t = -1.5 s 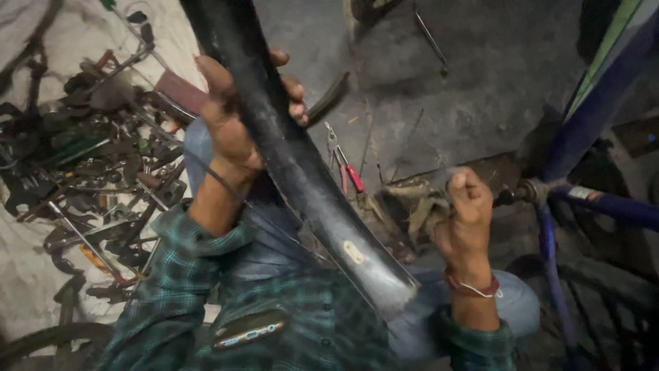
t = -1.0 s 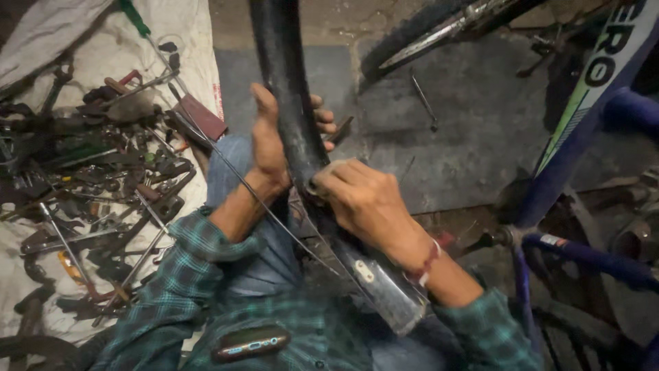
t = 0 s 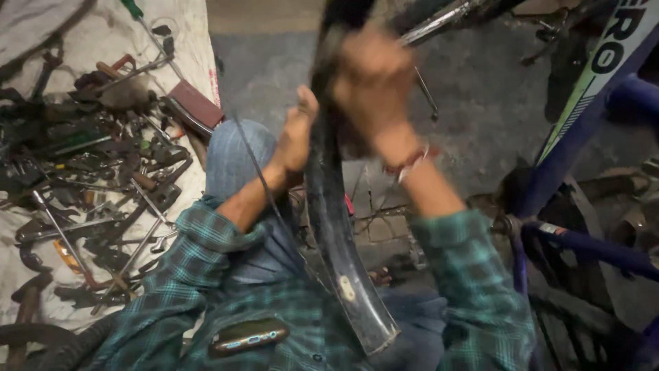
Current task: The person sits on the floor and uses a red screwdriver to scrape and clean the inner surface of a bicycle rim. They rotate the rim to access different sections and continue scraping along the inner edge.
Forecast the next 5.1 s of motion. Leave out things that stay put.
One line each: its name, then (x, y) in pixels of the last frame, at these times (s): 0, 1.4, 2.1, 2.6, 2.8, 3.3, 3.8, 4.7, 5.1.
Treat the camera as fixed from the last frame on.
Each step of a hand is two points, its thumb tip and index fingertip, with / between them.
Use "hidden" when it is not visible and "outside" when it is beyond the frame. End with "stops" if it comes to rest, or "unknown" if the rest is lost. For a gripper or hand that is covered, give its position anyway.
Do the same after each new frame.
black bicycle mudguard with rusty end: (324, 155) (339, 137) (316, 140) (329, 138) (318, 134) (317, 126) (314, 141) (299, 137) (301, 144)
dirty cloth rag: (332, 57) (406, 228) (365, 158) stops
left hand: (302, 89)/(330, 127) (342, 132)/(355, 110) (256, 95)/(314, 85) (324, 118)/(336, 95) (307, 121)/(322, 93) (300, 121)/(322, 89) (321, 130)/(326, 113) (223, 110)/(292, 79) (221, 86)/(299, 77)
right hand: (341, 64)/(340, 63) (419, 195)/(428, 182) (350, 256)/(392, 211) (333, 258)/(375, 203) (367, 253)/(433, 213) (333, 242)/(381, 197) (328, 243)/(368, 199) (417, 261)/(426, 228) (383, 279)/(370, 308)

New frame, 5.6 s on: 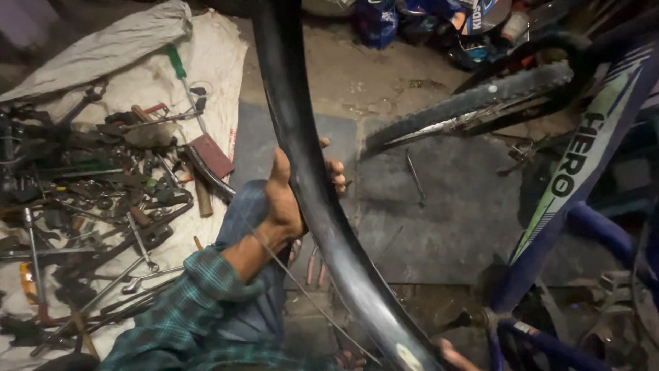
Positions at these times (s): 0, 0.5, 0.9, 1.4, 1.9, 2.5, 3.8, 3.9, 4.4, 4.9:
black bicycle mudguard with rusty end: (311, 180) (329, 194) (322, 175) (324, 181) (352, 200) (329, 187) (317, 177) (323, 181) (316, 182) (293, 162)
dirty cloth rag: (374, 215) (374, 215) (374, 215) (374, 215) (374, 215) (341, 266) (326, 198) (351, 220) (335, 211) (304, 85)
left hand: (269, 149)/(323, 141) (276, 141)/(335, 140) (248, 107)/(308, 105) (217, 115)/(275, 103) (231, 130)/(279, 117) (232, 129)/(282, 117) (258, 139)/(307, 133) (253, 137)/(304, 133) (249, 133)/(296, 131) (295, 159)/(312, 140)
right hand: (414, 293)/(427, 285) (387, 269)/(398, 244) (353, 235)/(353, 211) (382, 251)/(384, 225) (431, 301)/(450, 272) (338, 254)/(350, 249) (318, 241)/(322, 203) (323, 251)/(329, 214) (321, 253)/(327, 207) (306, 178)/(318, 99)

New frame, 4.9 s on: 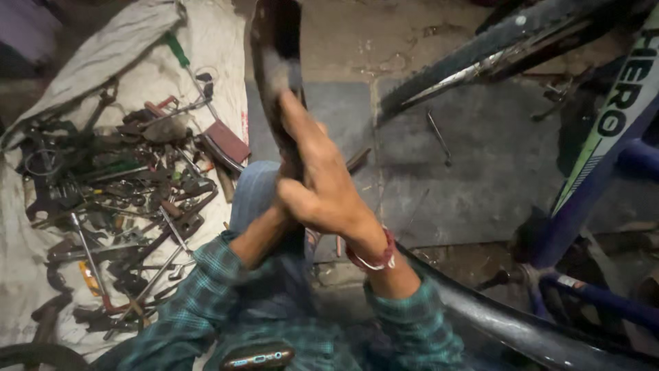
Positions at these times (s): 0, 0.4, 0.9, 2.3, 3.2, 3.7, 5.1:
black bicycle mudguard with rusty end: (291, 160) (345, 200) (338, 194) (326, 185) (357, 125) (346, 116) (299, 129)
dirty cloth rag: (280, 80) (267, 97) (238, 57) (361, 218) (470, 208) (424, 278) (388, 216)
left hand: (292, 157)/(308, 133) (223, 194)/(291, 129) (203, 178)/(250, 124) (258, 156)/(296, 111) (324, 91)/(384, 107) (315, 84)/(363, 83) (281, 139)/(336, 142)
right hand: (295, 180)/(294, 94) (224, 222)/(258, 118) (194, 215)/(237, 97) (342, 225)/(343, 215) (495, 197)/(487, 193) (488, 274)/(472, 260) (338, 219)/(338, 193)

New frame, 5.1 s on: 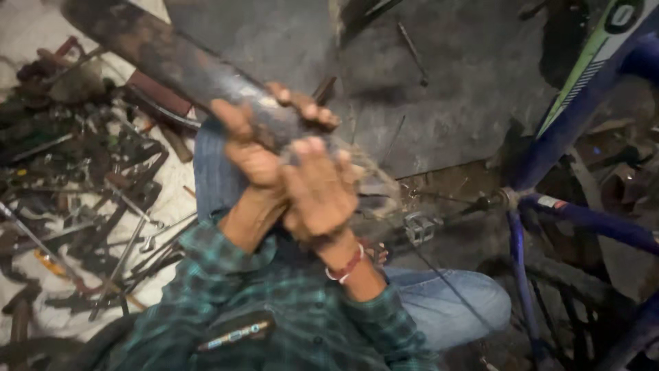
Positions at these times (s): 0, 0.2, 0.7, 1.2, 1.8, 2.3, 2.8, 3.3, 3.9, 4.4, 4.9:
black bicycle mudguard with rusty end: (227, 88) (208, 83) (207, 84) (249, 110) (225, 102) (240, 102) (235, 95) (235, 92) (224, 93) (238, 93) (246, 107)
dirty cloth rag: (360, 175) (374, 183) (376, 180) (369, 189) (395, 175) (402, 191) (357, 217) stops
red-handled screwdriver: (334, 182) (334, 182) (334, 182) (334, 182) (334, 182) (334, 182) (334, 182) (327, 180) (321, 177) (339, 186) (365, 138)
left hand: (206, 105)/(280, 98) (203, 108)/(277, 100) (182, 109)/(256, 89) (150, 99)/(211, 81) (188, 116)/(256, 105) (197, 105)/(263, 105) (261, 75)/(276, 63) (286, 83)/(294, 69) (263, 89)/(265, 76) (278, 91)/(271, 75) (308, 115)/(297, 93)
right hand: (302, 191)/(298, 159) (367, 188)/(374, 161) (366, 202)/(370, 177) (354, 195)/(374, 184) (329, 179)/(328, 155) (331, 185)/(328, 159) (340, 154)/(359, 103) (333, 160)/(332, 149) (316, 182)/(323, 183) (341, 189)/(322, 189) (363, 160)/(368, 138)

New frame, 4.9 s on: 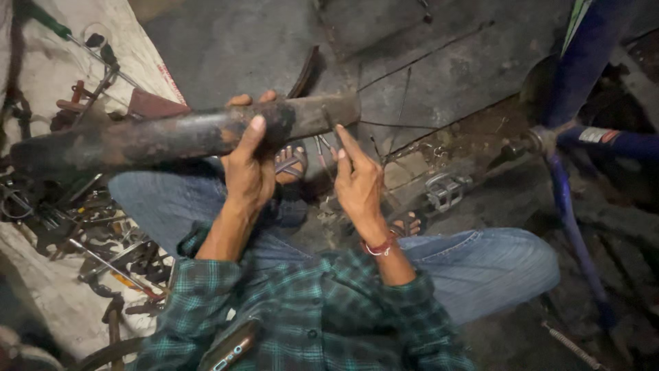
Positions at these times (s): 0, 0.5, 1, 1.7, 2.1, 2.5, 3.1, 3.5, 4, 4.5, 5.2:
black bicycle mudguard with rusty end: (191, 136) (194, 141) (196, 139) (189, 146) (194, 151) (190, 172) (194, 181) (202, 197) (203, 194) (209, 189) (205, 180)
red-handled screwdriver: (335, 126) (346, 133) (321, 139) (339, 141) (358, 130) (327, 157) (331, 149) (342, 159) (343, 158) (342, 155) (354, 134)
left hand: (259, 123)/(245, 98) (272, 132)/(250, 103) (275, 129)/(255, 102) (277, 130)/(252, 103) (285, 139)/(259, 111) (282, 147)/(256, 121) (289, 156)/(262, 131) (290, 170)/(267, 142) (288, 167)/(263, 139) (286, 161)/(261, 130) (280, 156)/(254, 129)
right hand: (345, 148)/(344, 122) (338, 161)/(340, 134) (327, 169)/(322, 144) (341, 167)/(340, 135) (354, 169)/(356, 137) (336, 160)/(333, 131) (337, 168)/(330, 140) (346, 175)/(342, 142) (345, 179)/(341, 148) (342, 177)/(338, 147) (346, 166)/(348, 144)

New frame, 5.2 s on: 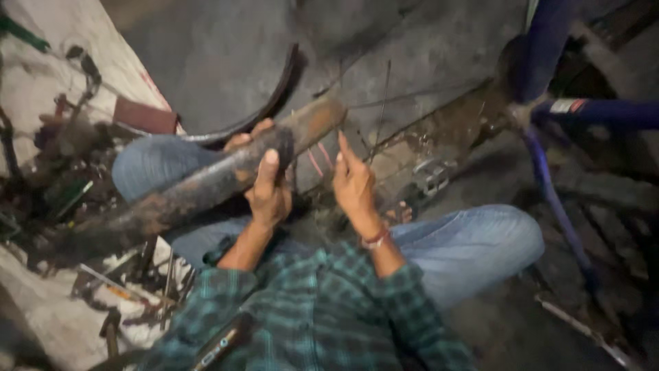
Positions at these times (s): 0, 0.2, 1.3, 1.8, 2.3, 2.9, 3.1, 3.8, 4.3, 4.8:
black bicycle mudguard with rusty end: (201, 188) (203, 189) (215, 197) (213, 195) (213, 194) (217, 202) (215, 197) (213, 210) (217, 206) (215, 211)
red-handled screwdriver: (341, 139) (334, 148) (380, 209) (382, 204) (389, 196) (386, 211) (382, 206) (400, 189) (410, 176) (407, 183)
left hand: (270, 161)/(245, 138) (267, 158)/(241, 137) (266, 161)/(237, 144) (266, 162)/(239, 144) (273, 162)/(246, 142) (273, 169)/(242, 149) (274, 164)/(247, 144) (294, 171)/(279, 152) (291, 174)/(261, 160) (291, 179)/(260, 160)
right hand: (336, 169)/(337, 148) (328, 167)/(329, 150) (325, 174)/(321, 153) (324, 165)/(320, 155) (329, 155)/(321, 134) (332, 169)/(322, 145) (329, 170)/(321, 144) (341, 152)/(336, 131) (346, 143)/(341, 122) (341, 156)/(330, 129)

